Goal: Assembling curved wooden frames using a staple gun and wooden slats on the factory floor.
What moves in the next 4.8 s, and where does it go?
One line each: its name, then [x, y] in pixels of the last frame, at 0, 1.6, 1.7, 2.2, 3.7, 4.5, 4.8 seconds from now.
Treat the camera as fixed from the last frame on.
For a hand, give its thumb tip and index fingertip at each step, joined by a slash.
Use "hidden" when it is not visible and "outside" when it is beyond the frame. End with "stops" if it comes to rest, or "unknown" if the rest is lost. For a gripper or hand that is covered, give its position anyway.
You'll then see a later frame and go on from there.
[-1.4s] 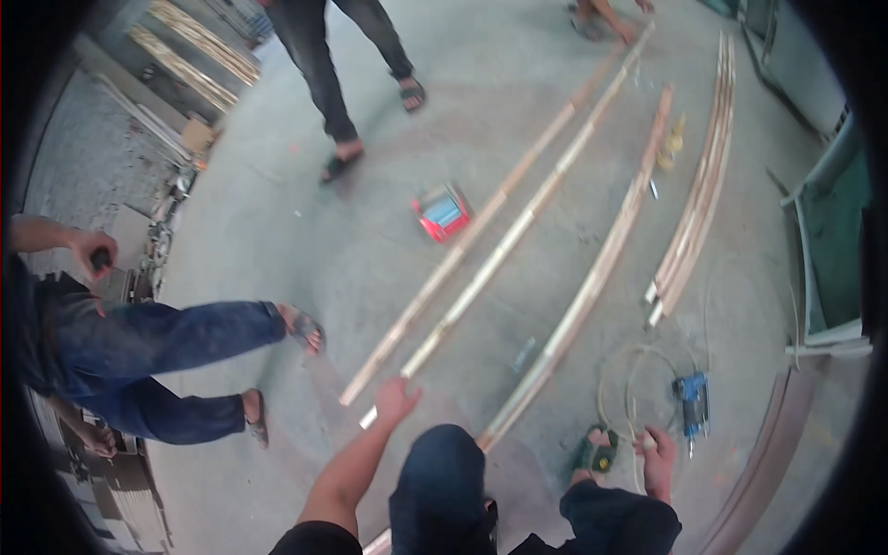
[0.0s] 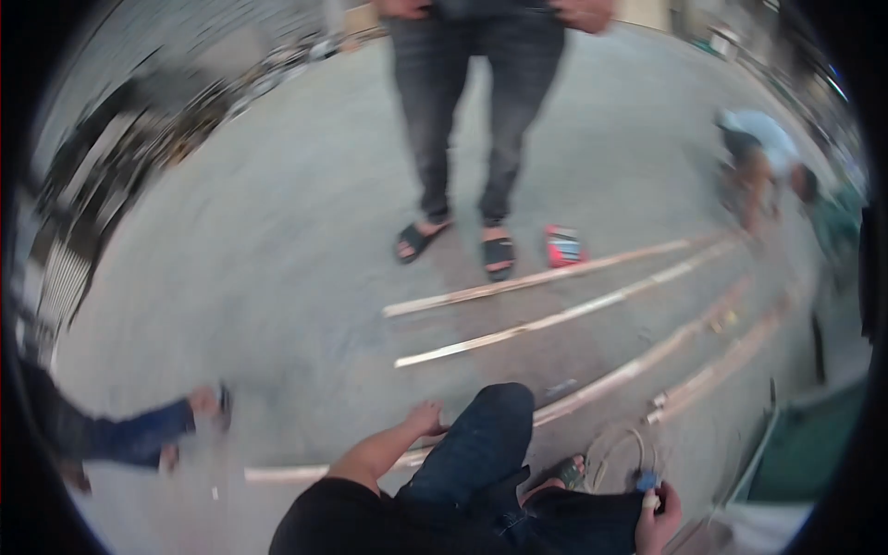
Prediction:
long pale wooden slat: [576, 311] [612, 308] [610, 306] [596, 308] [521, 333] stops
long tan wooden slat: [555, 275] [597, 298] [599, 297] [593, 302] [507, 330] stops
small yellowish scrap: [651, 501] [644, 476] [622, 448] [555, 349] [525, 333] stops
left hand: [450, 430]/[440, 405] [456, 351]/[448, 346] [454, 354]/[449, 348] [461, 352]/[453, 346] [455, 360]/[449, 358] stops
right hand: [653, 495]/[664, 483] [642, 471]/[650, 460] [619, 444]/[627, 432] [556, 345]/[553, 323] [524, 335]/[521, 326] stops

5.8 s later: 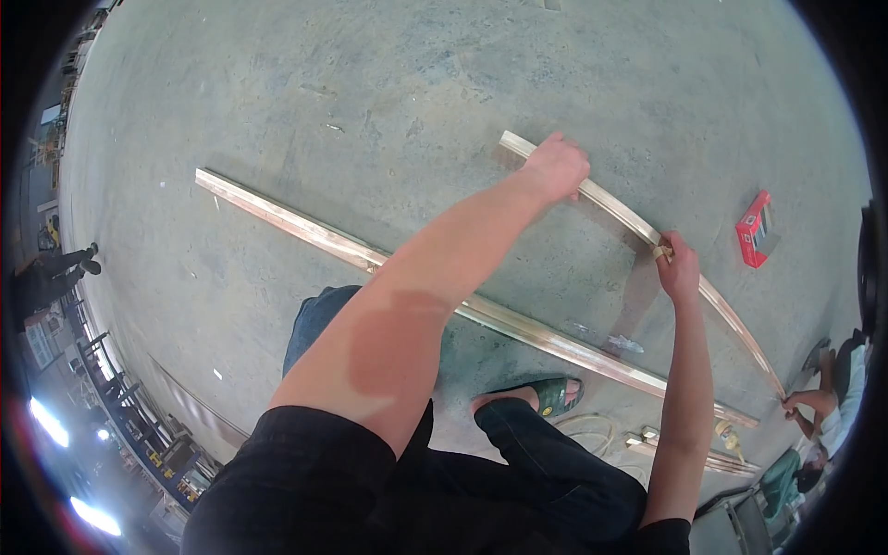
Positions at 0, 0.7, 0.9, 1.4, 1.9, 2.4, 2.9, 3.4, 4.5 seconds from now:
long pale wooden slat: [648, 237] [646, 235] [646, 236] [646, 241] [649, 242] [710, 296] [713, 297] [713, 294] [708, 328]
long tan wooden slat: [652, 232] [650, 230] [651, 231] [650, 235] [653, 236] [733, 306] [739, 311] [737, 311] [760, 327]
left hand: [571, 198]/[568, 178] [570, 197]/[566, 180] [569, 197]/[566, 179] [564, 201]/[561, 180] [576, 205]/[570, 175] [552, 192]/[561, 164] [549, 187]/[561, 160] [549, 182]/[566, 152] [528, 232]/[544, 215]
right hand: [656, 249]/[663, 238] [653, 249]/[658, 237] [652, 247]/[659, 236] [649, 254]/[656, 237] [644, 254]/[659, 229] [637, 244]/[643, 225] [629, 244]/[641, 224] [631, 242]/[644, 224] [631, 291]/[642, 287]

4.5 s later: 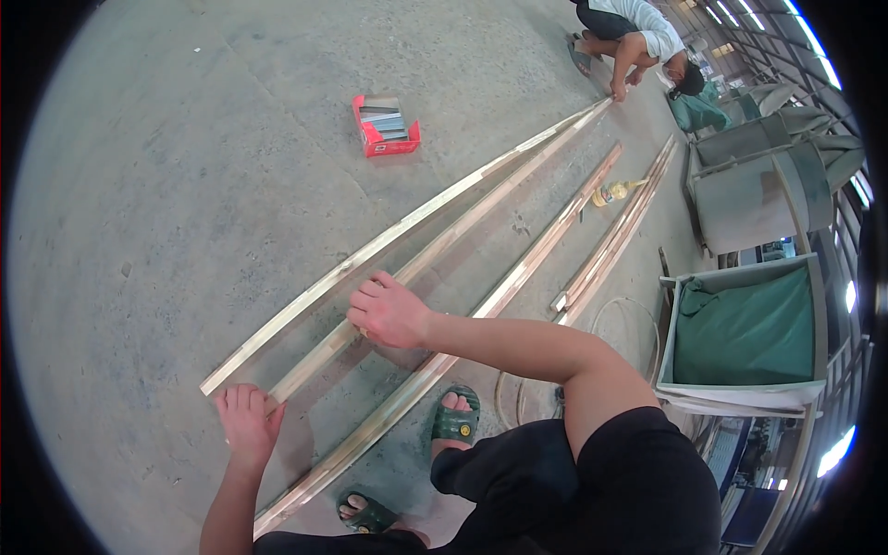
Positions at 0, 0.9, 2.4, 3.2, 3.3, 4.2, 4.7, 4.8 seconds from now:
long pale wooden slat: [444, 243] [440, 208] [310, 300] [305, 302] [305, 302] [316, 295] stops
long tan wooden slat: [409, 222] [409, 222] [290, 312] [263, 345] [293, 309] [297, 304] stops
small yellowish scrap: hidden hidden [340, 284] [342, 284] [342, 284] [355, 310] [360, 327] [356, 329]
left hand: [280, 407]/[264, 396] [252, 375]/[237, 361] [219, 400]/[200, 389] [216, 392]/[205, 387] [216, 392]/[205, 388] [210, 378]/[212, 395] [213, 381]/[213, 406] [211, 382]/[211, 408]
right hand: [365, 330]/[363, 319] [338, 293]/[335, 289] [340, 283]/[335, 275] unknown

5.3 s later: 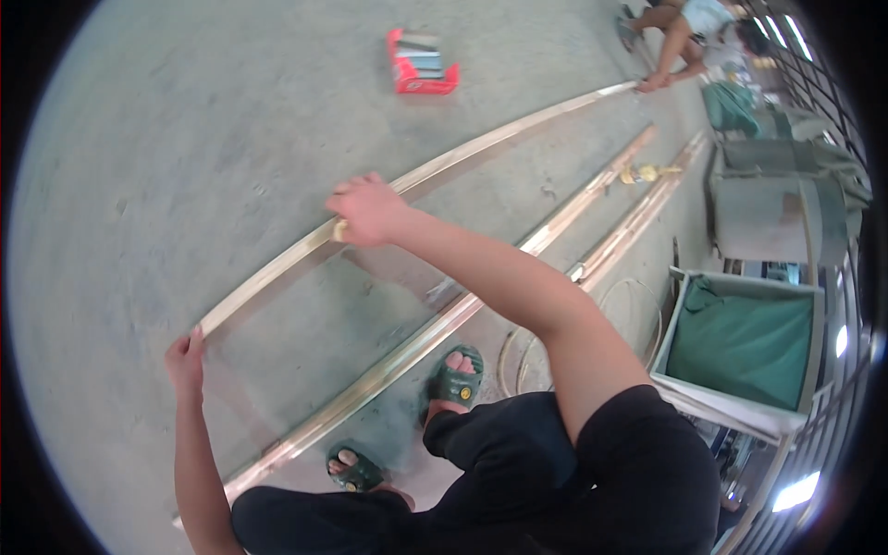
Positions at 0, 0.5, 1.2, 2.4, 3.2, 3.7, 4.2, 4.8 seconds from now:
long pale wooden slat: [433, 168] [459, 157] [446, 146] [373, 176] [387, 186] [452, 147] [493, 133] [415, 168]
long tan wooden slat: [430, 162] [453, 146] [441, 136] [367, 164] [382, 175] [453, 139] [493, 126] [415, 162]
blue pneumatic staple gun: hidden hidden [585, 364] [578, 381] [390, 243] [230, 296] [229, 294] [222, 297]
small yellowish scrap: [340, 230] [332, 202] hidden hidden hidden hidden hidden hidden
left hand: [196, 331]/[200, 349] [190, 307]/[194, 329] [213, 313]/[202, 295] [223, 297]/[204, 278] [221, 316]/[199, 295] [220, 312]/[205, 300] [237, 292]/[226, 283] [240, 292]/[229, 281]
right hand: [339, 238]/[332, 209] [331, 218]/[335, 200] [333, 215]/[327, 210] [558, 392]/[578, 385] [448, 258]/[445, 239] [296, 272]/[291, 246] [288, 262]/[271, 242] [279, 262]/[263, 246]

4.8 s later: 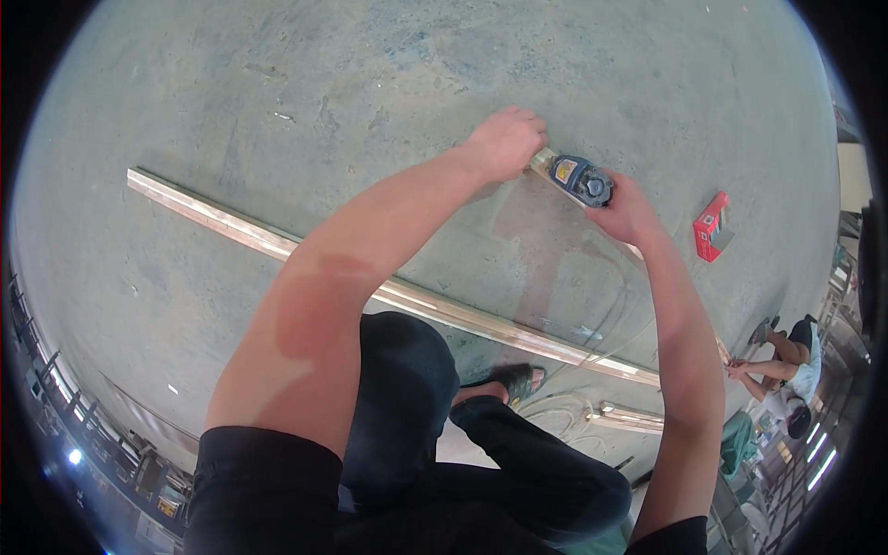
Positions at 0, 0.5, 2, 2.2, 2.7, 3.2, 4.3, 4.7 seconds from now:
long pale wooden slat: [634, 251] [637, 251] [667, 291] [667, 291] [667, 291] [622, 289] [605, 287] [606, 287]
long tan wooden slat: [638, 248] [642, 247] [674, 284] [674, 284] [674, 284] [628, 279] [610, 277] [611, 278]
blue pneumatic staple gun: [580, 180] [580, 175] [575, 506] [565, 529] [675, 518] [734, 331] [636, 257] [640, 252]
left hand: [523, 164]/[531, 149] [522, 164]/[532, 151] [557, 281]/[572, 252] [570, 381]/[584, 348] [650, 327]/[659, 306] [588, 220]/[603, 195] [587, 225]/[593, 210] [586, 225]/[595, 212]
right hand: [589, 206]/[586, 181] [588, 207]/[599, 177] [565, 519]/[568, 508] [563, 541]/[558, 535] [661, 531]/[665, 519] [714, 351]/[723, 307] [632, 281]/[626, 241] [636, 277]/[630, 240]

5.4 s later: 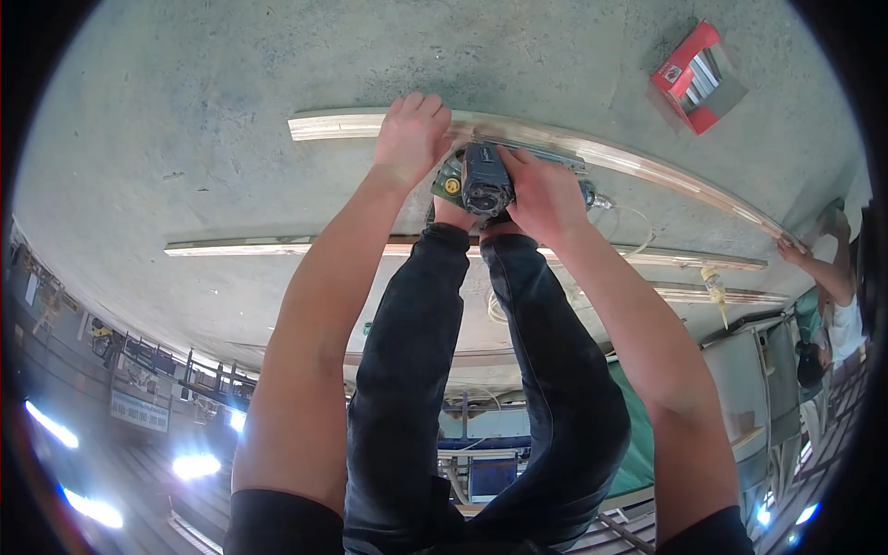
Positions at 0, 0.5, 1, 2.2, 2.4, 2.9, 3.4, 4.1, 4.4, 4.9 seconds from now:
long pale wooden slat: [583, 154] [583, 153] [609, 155] [590, 155] [580, 149] stops
long tan wooden slat: [586, 143] [585, 142] [614, 144] [594, 145] [584, 139] [581, 138] [579, 140] [586, 142] stops
blue pneumatic staple gun: [487, 179] [495, 190] [654, 342] [666, 255] [610, 228] [505, 190] [488, 180] [504, 182] [501, 180] [538, 223]
left hand: [444, 141]/[443, 124] [440, 141]/[444, 120] [452, 148]/[459, 126] [563, 163]/[568, 143] [492, 154]/[491, 119] [476, 147]/[479, 119] [463, 143]/[467, 119] stops
right hand: [517, 191]/[499, 147] [526, 204]/[512, 153] [647, 359]/[669, 328] [663, 271]/[679, 233] [621, 245]/[626, 201] [529, 210]/[520, 161] [513, 193]/[503, 153] [528, 195]/[519, 153] [527, 195]/[518, 154] [559, 234]/[554, 186]

